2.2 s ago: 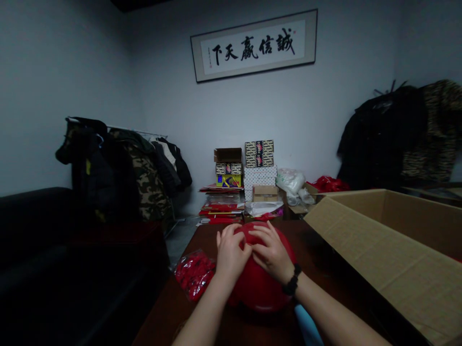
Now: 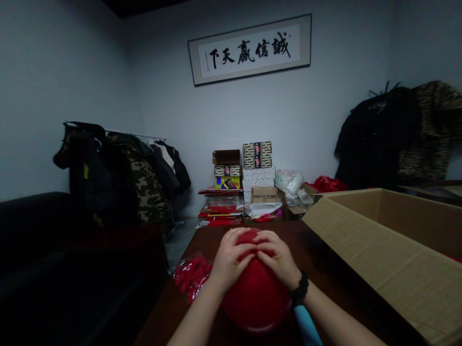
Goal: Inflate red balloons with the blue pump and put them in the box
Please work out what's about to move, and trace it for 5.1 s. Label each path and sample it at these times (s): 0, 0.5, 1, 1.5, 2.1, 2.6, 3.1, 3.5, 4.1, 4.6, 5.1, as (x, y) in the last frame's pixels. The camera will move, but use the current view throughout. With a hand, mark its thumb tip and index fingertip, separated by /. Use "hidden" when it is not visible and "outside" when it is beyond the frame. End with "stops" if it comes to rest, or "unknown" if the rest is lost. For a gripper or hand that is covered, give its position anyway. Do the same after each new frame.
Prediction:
large inflated red balloon: (256, 284) (256, 277) (255, 276) (253, 280) (252, 277) (258, 277) (264, 240) (244, 247) (278, 214) (346, 173) (450, 180)
left hand: (251, 254)/(258, 248) (249, 250)/(253, 250) (250, 250)/(255, 249) (250, 252)/(257, 245) (250, 254)/(253, 249) (254, 256)/(255, 248) (246, 250)/(252, 249) (253, 250)/(258, 250) (279, 236)/(282, 238) (328, 211)/(333, 211) (390, 216)/(401, 211)
right hand: (257, 252)/(253, 252) (253, 256)/(250, 248) (255, 251)/(252, 247) (254, 252)/(253, 250) (256, 252)/(253, 249) (259, 251)/(256, 251) (259, 250)/(257, 248) (263, 248)/(259, 246) (289, 233)/(283, 232) (340, 208)/(331, 206) (402, 212)/(392, 208)

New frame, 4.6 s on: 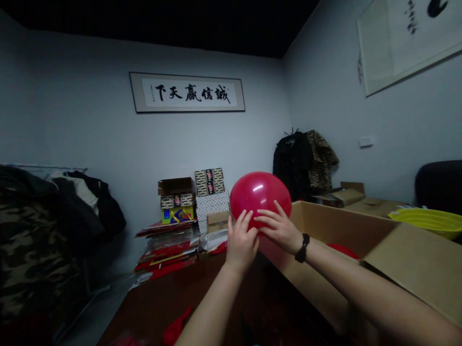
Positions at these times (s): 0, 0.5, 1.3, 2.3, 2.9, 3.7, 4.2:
large inflated red balloon: (261, 202) (310, 200) (321, 208) (313, 207) (318, 215) (305, 222) (304, 225)
left hand: (256, 235)/(260, 235) (297, 228)/(302, 223) (306, 235)/(311, 233) (312, 234)/(314, 233) (320, 237)/(316, 230) (308, 245)/(303, 234) (291, 265)/(287, 243)
right hand: (263, 231)/(257, 231) (302, 224)/(297, 222) (313, 230)/(311, 231) (320, 233)/(309, 217) (327, 225)/(320, 212) (311, 232)/(305, 219) (291, 257)/(285, 239)

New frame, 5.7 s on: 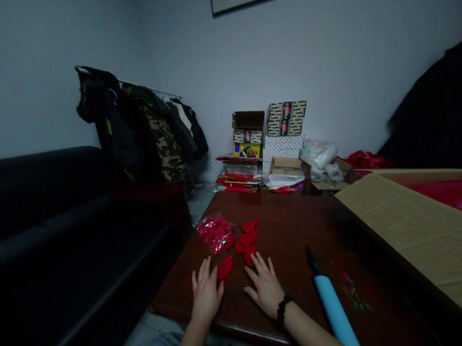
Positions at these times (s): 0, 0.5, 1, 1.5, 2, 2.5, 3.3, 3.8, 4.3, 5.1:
small red balloon: (225, 267) (234, 260) (270, 250) (287, 255) (287, 255) (282, 248) stops
blue hand pump: (332, 306) (332, 306) (332, 306) (351, 316) (343, 312) (348, 320) (327, 314) (327, 314) (327, 312) (324, 309)
left hand: (217, 280)/(220, 266) (229, 269)/(233, 270) (267, 261)/(267, 260) (279, 267)/(276, 263) (285, 270)/(285, 266) (278, 239)/(277, 243) (275, 245)/(276, 245) (278, 247)/(275, 249) (280, 247)/(276, 251) (284, 252)/(287, 254)
right hand: (246, 289)/(245, 267) (252, 283)/(245, 259) (279, 247)/(274, 248) (317, 275)/(328, 266) (312, 282)/(319, 273) (317, 293)/(320, 283) (312, 315)/(307, 291) (315, 318)/(310, 294) (313, 314)/(310, 292) (305, 300)/(304, 284)

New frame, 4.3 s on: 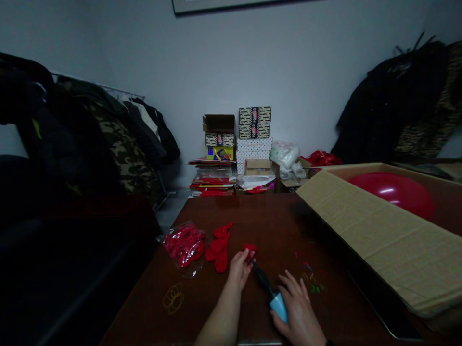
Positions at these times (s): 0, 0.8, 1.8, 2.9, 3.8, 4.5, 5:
small red balloon: (249, 250) (251, 250) (250, 247) (246, 229) (244, 235) stops
blue hand pump: (280, 309) (277, 307) (267, 290) (279, 310) (267, 279) (270, 283) (271, 286)
left hand: (248, 250)/(245, 254) (252, 254)/(255, 256) (252, 248)/(255, 249) (248, 240)/(250, 243) (252, 244)/(254, 243) stops
right hand: (276, 311)/(274, 290) (269, 299)/(269, 283) (262, 280)/(263, 269) (275, 320)/(281, 311) (265, 285)/(266, 276) (267, 288)/(270, 279) (268, 293)/(271, 282)

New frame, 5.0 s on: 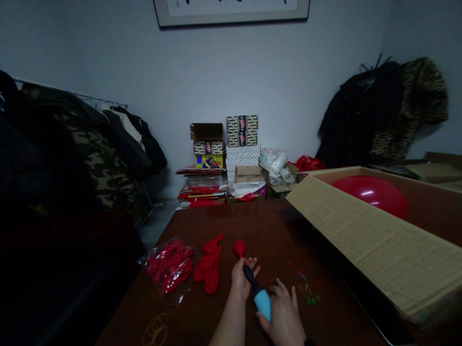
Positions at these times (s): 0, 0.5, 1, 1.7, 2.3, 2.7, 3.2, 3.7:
blue hand pump: (265, 309) (272, 324) (257, 301) (277, 337) (260, 305) (263, 312) (265, 318) (258, 302)
right hand: (263, 314)/(265, 300) (270, 333)/(274, 317) (255, 297)/(259, 290) unknown

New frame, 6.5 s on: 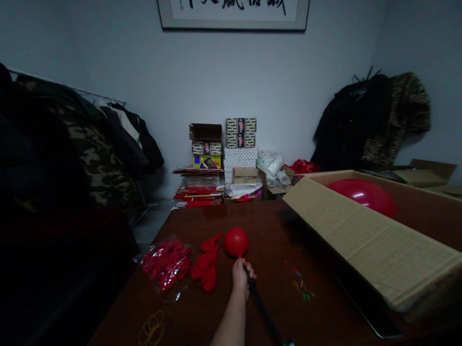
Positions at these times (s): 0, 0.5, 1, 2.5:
blue hand pump: (272, 326) (277, 333) (262, 308) (268, 320)

